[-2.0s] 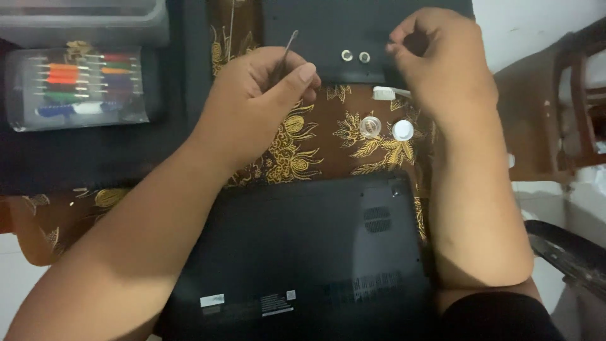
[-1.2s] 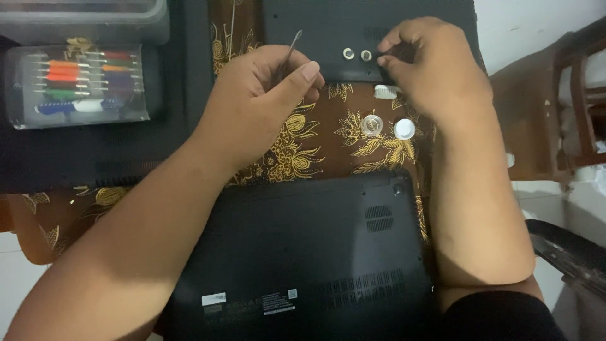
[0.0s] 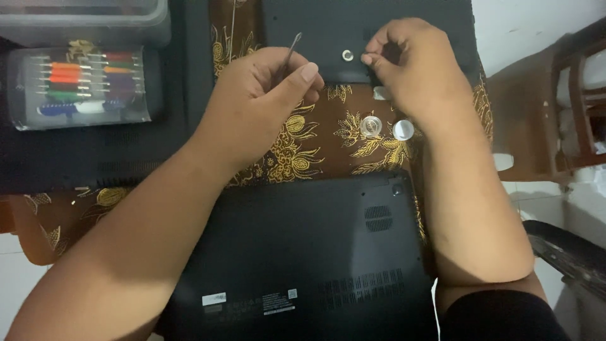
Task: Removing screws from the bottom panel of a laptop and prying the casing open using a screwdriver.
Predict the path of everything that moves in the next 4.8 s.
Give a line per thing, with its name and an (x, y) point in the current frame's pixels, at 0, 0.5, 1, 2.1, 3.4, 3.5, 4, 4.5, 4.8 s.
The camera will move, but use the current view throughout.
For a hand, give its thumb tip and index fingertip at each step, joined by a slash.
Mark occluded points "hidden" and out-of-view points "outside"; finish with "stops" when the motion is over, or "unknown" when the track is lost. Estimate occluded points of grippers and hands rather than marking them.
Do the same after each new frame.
small silver ring: (347, 55) (347, 55) (347, 55) (347, 55) (347, 55) (345, 60) (344, 61) (345, 60) (344, 69)
small silver ring: (365, 58) (363, 56) (362, 54) (356, 47) hidden hidden hidden hidden hidden
right hand: (372, 58)/(369, 57) (376, 59)/(362, 49) (368, 57)/(365, 58) (369, 49)/(361, 49) (360, 55)/(354, 50) (356, 55)/(351, 51) (358, 61)/(352, 51) (351, 69)/(349, 49) (358, 70)/(348, 64)

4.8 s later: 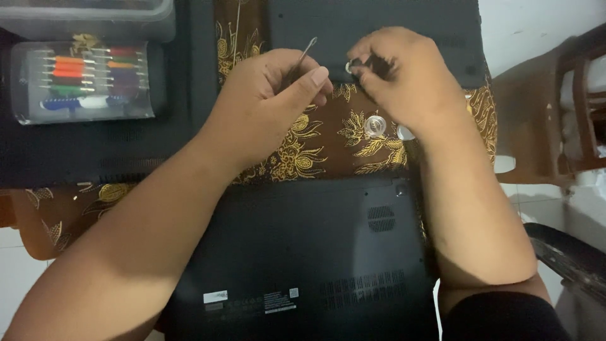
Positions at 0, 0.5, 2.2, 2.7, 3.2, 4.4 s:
yellow and black screwdriver: (294, 73) (273, 119) (375, 296) (352, 335) (339, 258) (340, 268)
small silver ring: (349, 67) (327, 109) stops
left hand: (320, 74)/(325, 98) (271, 29)/(315, 51) (323, 184)/(332, 147) unknown
right hand: (363, 68)/(353, 62) (336, 95)/(337, 76) (373, 293)/(405, 273) (365, 333)/outside (347, 262)/(352, 252) (331, 270)/(324, 254)

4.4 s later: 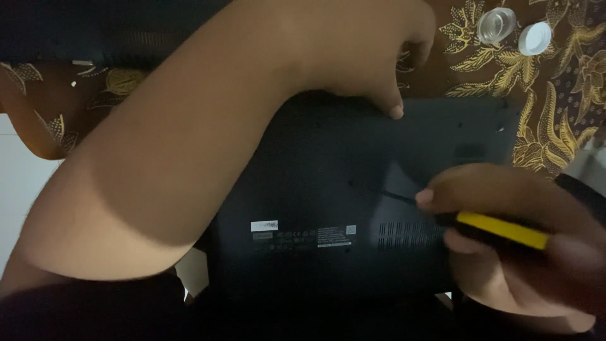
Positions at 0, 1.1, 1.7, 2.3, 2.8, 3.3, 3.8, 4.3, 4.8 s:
yellow and black screwdriver: (461, 221) (492, 253) (494, 216) (528, 175) (490, 199) (443, 249) (500, 223) (495, 196) (499, 189)
left hand: (395, 113)/(413, 57) (391, 200)/(391, 185) (417, 215)/(410, 184) (442, 207)/(418, 173) (410, 210)/(410, 184) (379, 203)/(394, 203) (402, 216)/(397, 185) (424, 223)/(413, 177) (411, 196)/(406, 157)
right hand: (452, 223)/(428, 197) (545, 289)/outside (539, 233)/outside (537, 174)/outside (478, 199)/outside (497, 285)/(414, 224) (517, 260)/(523, 126) (554, 235)/(572, 188) (473, 188)/outside

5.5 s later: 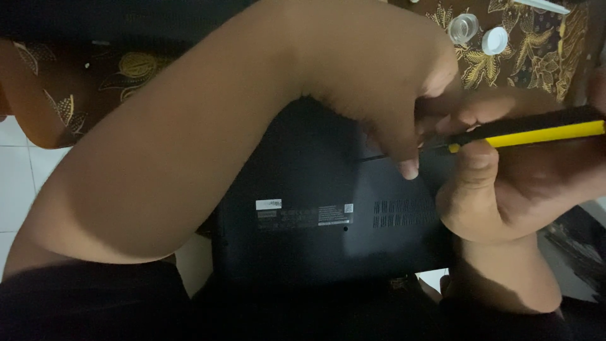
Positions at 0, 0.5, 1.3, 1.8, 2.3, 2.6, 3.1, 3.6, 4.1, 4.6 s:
yellow and black screwdriver: (478, 138) (447, 175) (453, 160) (446, 175) (438, 192) (433, 203) (513, 184) (565, 188) (487, 181) (465, 179)
left hand: (409, 174)/(390, 142) (383, 169)/(395, 167) (413, 189)/(399, 173) (419, 203)/(387, 193) (380, 187)/(365, 183) (374, 184)/(352, 194) (413, 198)/(394, 197) (354, 242)/(349, 178) (350, 240)/(344, 177) (350, 240)/(343, 177)
right hand: (471, 141)/(590, 91) (437, 183)/(536, 169) (467, 188)/(446, 108) (476, 234)/(451, 227) (501, 228)/(500, 241) (462, 211)/(485, 204) (511, 199)/(512, 129) (569, 187)/outside (485, 185)/(518, 134) (430, 185)/(459, 161)

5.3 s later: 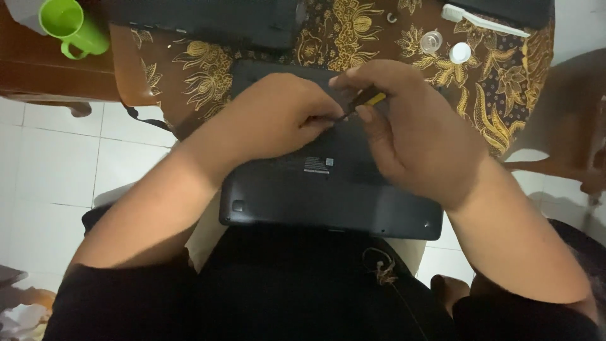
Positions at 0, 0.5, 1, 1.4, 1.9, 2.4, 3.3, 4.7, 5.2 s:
yellow and black screwdriver: (363, 102) (377, 87) (467, 58) (473, 65) (422, 135) (422, 122) (480, 47) (536, 251) (499, 260)
black laptop with white labels: (333, 150) (333, 150) (333, 150) (333, 150) (333, 150) (333, 150) (333, 150) (339, 134) (344, 136)
left hand: (326, 122)/(341, 119) (349, 124)/(335, 120) (340, 126)/(341, 101) (348, 121)/(345, 119) (349, 148)/(356, 149) (346, 155)/(377, 124) (324, 240)/(350, 171) (371, 230)/(408, 196) (371, 223)/(408, 196)
right hand: (365, 113)/(358, 72) (372, 99)/(382, 34) (498, 38)/outside (505, 41)/(552, 5) (362, 156)/(350, 150) (395, 138)/(381, 124) (464, 46)/(477, 59) (536, 261)/(571, 244) (498, 274)/(523, 262)

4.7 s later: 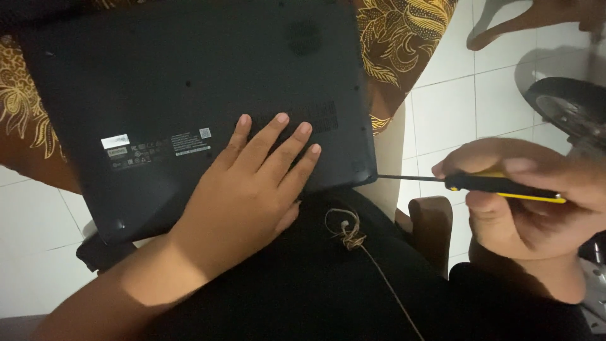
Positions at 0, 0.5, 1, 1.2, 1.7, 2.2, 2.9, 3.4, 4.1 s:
yellow and black screwdriver: (471, 183) (427, 208) (458, 170) (465, 166) (468, 154) (471, 180) (462, 167) (483, 165) (570, 112)
left hand: (296, 203)/(319, 151) (292, 195)/(318, 151) (305, 186)/(325, 126) (305, 185)/(324, 125) (303, 184)/(323, 128) (389, 158)/(390, 159) (412, 155)/(388, 155) (408, 154)/(387, 157) (382, 168)/(390, 136)
right hand: (475, 193)/(511, 163) (432, 223)/(450, 208) (450, 182)/(538, 156) (465, 173)/(555, 158) (488, 155)/(546, 144) (462, 219)/(488, 175) (482, 183)/(491, 115) (438, 162)/(572, 100) outside/(550, 111)

